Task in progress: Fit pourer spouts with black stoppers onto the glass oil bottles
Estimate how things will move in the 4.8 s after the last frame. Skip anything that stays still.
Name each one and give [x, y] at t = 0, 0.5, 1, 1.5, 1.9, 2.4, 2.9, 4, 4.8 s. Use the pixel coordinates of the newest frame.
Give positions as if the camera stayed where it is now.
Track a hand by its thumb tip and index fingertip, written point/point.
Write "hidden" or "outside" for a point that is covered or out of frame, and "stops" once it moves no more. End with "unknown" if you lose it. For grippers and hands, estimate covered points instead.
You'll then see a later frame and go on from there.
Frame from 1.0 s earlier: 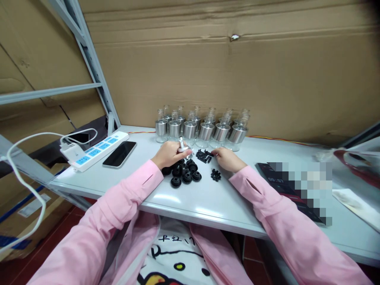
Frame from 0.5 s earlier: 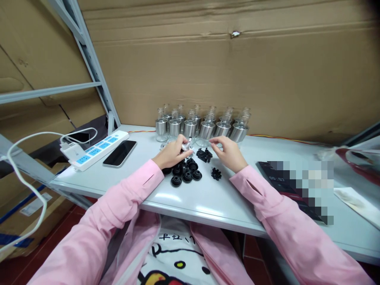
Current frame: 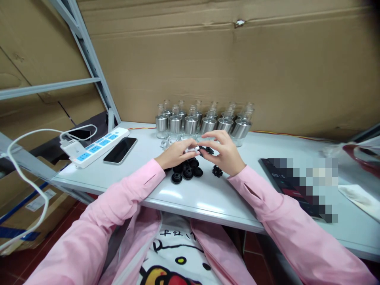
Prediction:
tiny black spout cap: hidden hidden hidden hidden [199, 147] [201, 148] [212, 160] [211, 162] hidden
right hand: [202, 149]/[197, 147] [201, 150]/[198, 149] [202, 147]/[200, 154] [203, 146]/[202, 156] [199, 149]/[199, 154] [204, 151]/[201, 152] [214, 161]/[212, 164] [210, 161]/[215, 167] [202, 150]/[198, 149]

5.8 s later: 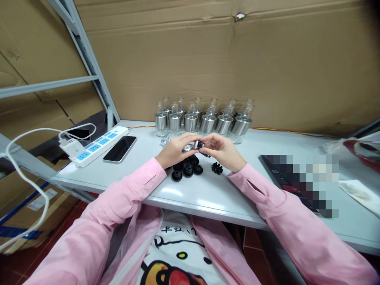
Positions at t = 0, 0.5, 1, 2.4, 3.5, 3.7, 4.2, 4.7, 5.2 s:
silver pourer spout: [191, 146] [192, 145] [192, 147] [194, 146] [198, 149] [198, 147] [196, 142] [191, 142] [194, 145]
right hand: [198, 149]/[201, 143] [199, 149]/[199, 144] [201, 145]/[201, 149] [200, 146]/[202, 146] [202, 149]/[202, 147] [200, 148]/[203, 145] [198, 148]/[206, 145] [196, 149]/[201, 155] [198, 145]/[198, 144]

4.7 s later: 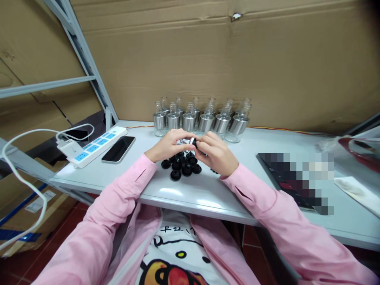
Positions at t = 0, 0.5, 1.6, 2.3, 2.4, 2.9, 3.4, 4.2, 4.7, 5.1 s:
right hand: [194, 149]/[198, 154] [195, 144]/[196, 144] [195, 151]/[202, 152] [197, 149]/[195, 145] [197, 148]/[199, 138] [197, 144]/[201, 147] [194, 147]/[201, 148] [196, 149]/[195, 153] [198, 139]/[195, 148] [197, 146]/[202, 145]

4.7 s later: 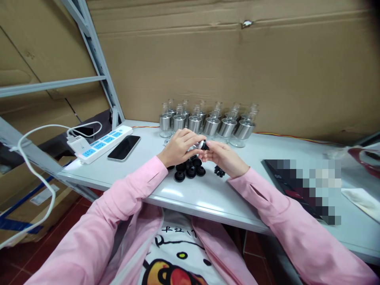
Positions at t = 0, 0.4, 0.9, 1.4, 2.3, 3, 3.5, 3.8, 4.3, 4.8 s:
silver pourer spout: [199, 145] [199, 144] [197, 143] [199, 144] [195, 142] [196, 142] [175, 133] [175, 138] hidden hidden
round black stopper: [204, 146] [205, 145] [204, 144] [204, 145] [202, 144] [203, 144] [206, 142] [205, 143] [198, 151] [192, 159]
left hand: [204, 153]/[205, 140] [206, 154]/[203, 142] [205, 151]/[202, 140] [205, 153]/[203, 141] [202, 144]/[201, 143] [203, 150]/[201, 140] [177, 136]/[177, 129] [181, 142]/[181, 134] [187, 151]/[187, 133] [187, 150]/[188, 137]
right hand: [206, 142]/[202, 150] [205, 148]/[209, 148] [202, 152]/[207, 145] [207, 144]/[208, 146] [209, 146]/[206, 144] [203, 149]/[207, 144] [208, 145]/[208, 140] [207, 146]/[206, 141] [201, 154]/[198, 151] [196, 160]/[192, 159]

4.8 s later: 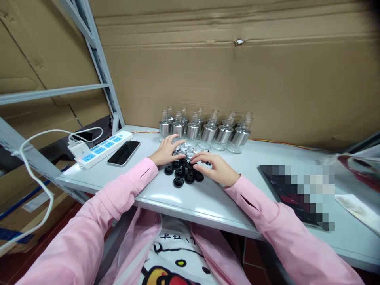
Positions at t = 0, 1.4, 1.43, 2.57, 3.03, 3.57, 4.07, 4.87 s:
left hand: [185, 156]/[186, 143] [190, 131]/[201, 108] [191, 131]/[202, 109] [197, 127]/[201, 107] [179, 126]/[182, 107] [180, 124]/[182, 107] [185, 147]/[182, 152] [179, 154]/[176, 160]
right hand: [194, 166]/[190, 164] [209, 133]/[202, 108] [210, 133]/[202, 109] [219, 109]/[222, 111] [222, 118]/[230, 110] [228, 110]/[235, 100] [215, 147]/[213, 155] [205, 161]/[204, 163]

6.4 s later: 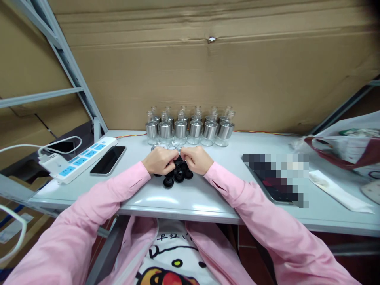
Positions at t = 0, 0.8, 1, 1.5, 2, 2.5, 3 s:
silver pourer spout: hidden hidden hidden [172, 150] [175, 149] [178, 158] [180, 157]
left hand: [170, 161]/[172, 162] [163, 144]/[166, 142] [166, 147]/[166, 147] [169, 153]/[170, 152] [172, 149]/[170, 150] [176, 157]/[178, 158] [180, 169]/[178, 154]
right hand: [186, 158]/[185, 161] [177, 162]/[177, 157] [176, 166]/[177, 157] [185, 164]/[177, 158] [181, 152]/[179, 151] [180, 152]/[178, 153] [181, 148]/[182, 152]

